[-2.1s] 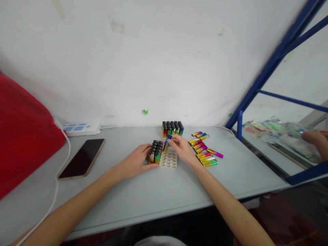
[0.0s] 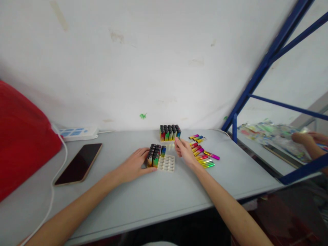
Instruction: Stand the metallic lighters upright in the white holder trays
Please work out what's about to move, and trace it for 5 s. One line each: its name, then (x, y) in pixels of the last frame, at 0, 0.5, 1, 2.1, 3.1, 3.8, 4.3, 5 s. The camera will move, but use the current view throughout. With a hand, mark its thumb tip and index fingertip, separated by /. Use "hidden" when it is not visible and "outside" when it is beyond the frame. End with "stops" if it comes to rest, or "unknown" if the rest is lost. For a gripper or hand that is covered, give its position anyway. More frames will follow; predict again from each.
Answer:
green and gold lighter: (177, 141) (176, 146) (176, 143) (165, 151) (163, 153) stops
magenta and gold lighter: (194, 136) (194, 136) (194, 136) (194, 136) hidden (177, 139) (178, 141) (176, 146)
right hand: (175, 137)/(177, 147) (170, 145)/(175, 154) (171, 142)/(172, 149) (160, 156)/(164, 156) unknown

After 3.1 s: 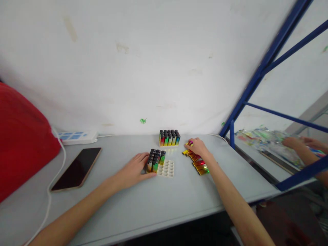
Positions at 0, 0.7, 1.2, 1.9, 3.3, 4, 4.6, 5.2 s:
magenta and gold lighter: hidden (177, 145) (178, 147) (176, 152) (165, 162) stops
blue and gold lighter: (197, 145) (197, 145) (197, 145) (197, 145) (197, 145) (193, 145) (186, 147) (185, 144)

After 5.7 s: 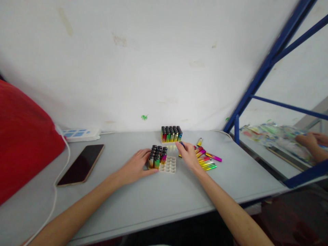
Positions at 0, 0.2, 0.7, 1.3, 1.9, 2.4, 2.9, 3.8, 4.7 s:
white holder tray: (163, 165) (163, 164) (164, 162) (164, 162) (164, 158) (166, 150) stops
blue and gold lighter: (182, 145) (182, 147) (178, 143) (168, 156) (169, 150) (169, 150) (169, 150) (169, 150) hidden
silver and gold lighter: (185, 149) (185, 149) (185, 149) (185, 149) (188, 151) (184, 144) (182, 141) (181, 145) (168, 149)
left hand: (158, 171)/(158, 155) (158, 171)/(158, 155) (160, 168)/(156, 154) (160, 168)/(155, 154) (159, 164)/(155, 151) (162, 153)/(158, 143) (162, 157)/(159, 146) stops
right hand: (175, 142)/(181, 152) (176, 145)/(180, 153) (174, 144)/(176, 150) (164, 159)/(170, 162) (183, 142)/(185, 145) (179, 145)/(180, 142) (177, 141)/(179, 147) (176, 143)/(179, 150) (164, 155)/(169, 154)

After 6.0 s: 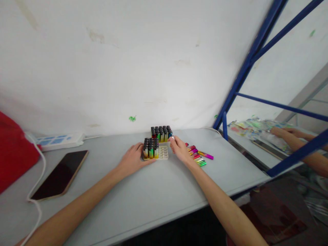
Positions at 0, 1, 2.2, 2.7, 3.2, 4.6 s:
gold lighter: hidden (168, 149) (161, 148) stops
red and gold lighter: (191, 148) (191, 148) (181, 144) (177, 139) hidden (170, 145)
left hand: (155, 159)/(150, 146) (152, 165)/(149, 149) stops

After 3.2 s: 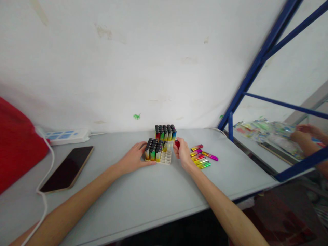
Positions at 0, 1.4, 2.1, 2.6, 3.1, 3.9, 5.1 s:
red and gold lighter: hidden (174, 144) (165, 147) stops
red and gold lighter: (197, 148) (197, 148) (197, 148) (197, 148) (195, 147) (185, 138) (177, 141)
magenta and gold lighter: (196, 152) (196, 152) (196, 152) (196, 152) (194, 153) (184, 149) (184, 149)

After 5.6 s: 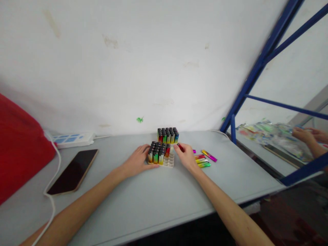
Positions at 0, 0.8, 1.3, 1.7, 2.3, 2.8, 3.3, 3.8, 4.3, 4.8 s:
red and gold lighter: (180, 146) (175, 152) (169, 151) (167, 154) (167, 154) (167, 154) (167, 154) (167, 154) (167, 154) hidden
green and gold lighter: (204, 165) (204, 165) (204, 165) (204, 165) (200, 162) (188, 137) (176, 149) (175, 149) (164, 161) (163, 158)
right hand: (173, 144)/(179, 153) (171, 148)/(177, 155) (166, 156)/(170, 157) (181, 147)/(182, 150) (207, 163)/(203, 160) (189, 130)/(189, 133) (180, 138)/(181, 152) (180, 138)/(176, 151) (170, 153)/(174, 155) (166, 157)/(171, 160)

